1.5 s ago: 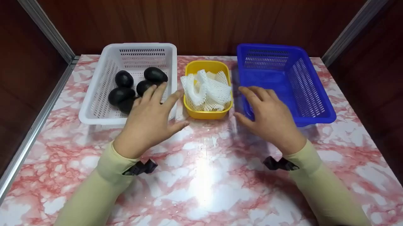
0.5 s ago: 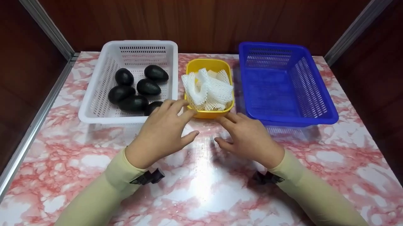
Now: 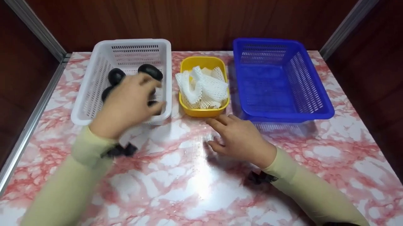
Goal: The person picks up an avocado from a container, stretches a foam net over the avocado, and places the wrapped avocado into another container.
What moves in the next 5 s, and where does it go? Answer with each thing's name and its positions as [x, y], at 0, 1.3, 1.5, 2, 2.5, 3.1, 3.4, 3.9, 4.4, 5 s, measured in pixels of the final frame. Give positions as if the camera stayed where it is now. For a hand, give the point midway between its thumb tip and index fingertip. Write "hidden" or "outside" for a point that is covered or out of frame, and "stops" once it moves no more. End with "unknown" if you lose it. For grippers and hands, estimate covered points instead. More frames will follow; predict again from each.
dark green avocado: [117, 76] [117, 76] [117, 76] [123, 81] [120, 70] [122, 59] [128, 59] [141, 58] [159, 63] [198, 103]
right hand: [209, 130] [204, 151] [207, 153] [207, 153] [208, 151] [214, 147] [221, 145] [222, 143] [223, 144] [232, 148]

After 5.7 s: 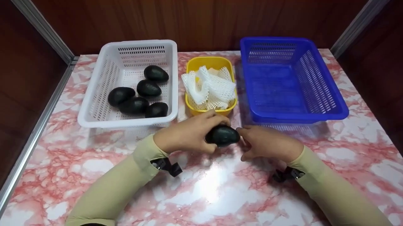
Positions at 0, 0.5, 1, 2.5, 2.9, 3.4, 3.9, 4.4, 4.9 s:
dark green avocado: [222, 136] [224, 146] stops
white foam net sleeve: [197, 87] [197, 87] [197, 87] [196, 83] [198, 84] [199, 82] [199, 82] [185, 112] [197, 155]
left hand: [225, 135] [228, 145] [228, 146] [203, 98] [199, 94] [199, 90] [193, 84] [195, 119] [195, 153]

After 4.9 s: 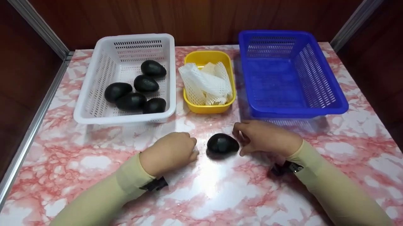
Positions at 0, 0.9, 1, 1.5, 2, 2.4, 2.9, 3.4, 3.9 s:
dark green avocado: [222, 144] [222, 144] [222, 144] [222, 144] [222, 144] [222, 144] [223, 144] [217, 137] [208, 139]
white foam net sleeve: [195, 151] [188, 146] [191, 145] [194, 144] stops
left hand: [194, 148] [190, 137] [192, 136] [195, 141] [200, 143] stops
right hand: [241, 146] [241, 146] [241, 146] [240, 146] [241, 146] [241, 145] [226, 143] [219, 136] [210, 138]

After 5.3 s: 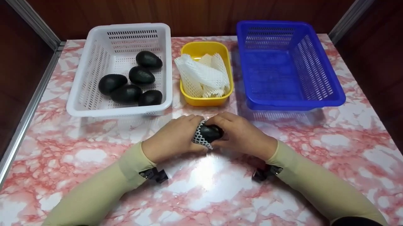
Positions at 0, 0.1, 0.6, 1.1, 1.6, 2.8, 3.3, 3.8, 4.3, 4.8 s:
dark green avocado: [208, 133] [208, 133] [207, 134] [207, 131] [210, 132] [210, 133] [211, 133] [213, 130] [209, 131] [223, 115]
white foam net sleeve: [200, 136] [201, 136] [199, 135] [203, 132] [210, 133] [212, 133] [213, 133] [210, 130] [205, 132] [220, 114]
left hand: [208, 136] [210, 136] [197, 137] [202, 136] [214, 132] [213, 134] [214, 131] [188, 138] [185, 140] [185, 140]
right hand: [213, 132] [213, 133] [214, 133] [217, 129] [219, 129] [230, 128] [236, 125] [216, 121] [210, 131] [223, 114]

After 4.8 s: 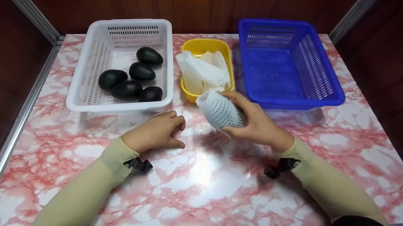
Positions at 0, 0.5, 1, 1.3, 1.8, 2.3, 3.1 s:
dark green avocado: [224, 113] [225, 104] [224, 104] [223, 103] [217, 111] [217, 110] [267, 5]
white foam net sleeve: [221, 112] [225, 104] [224, 104] [223, 103] [213, 110] [213, 110] [265, 4]
left hand: [185, 137] [173, 147] stops
right hand: [224, 111] [229, 96] [229, 97] [229, 96] [220, 112] [223, 111] [271, 7]

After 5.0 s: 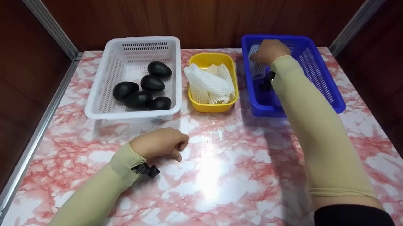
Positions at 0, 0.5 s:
right hand: [259, 56] [244, 58]

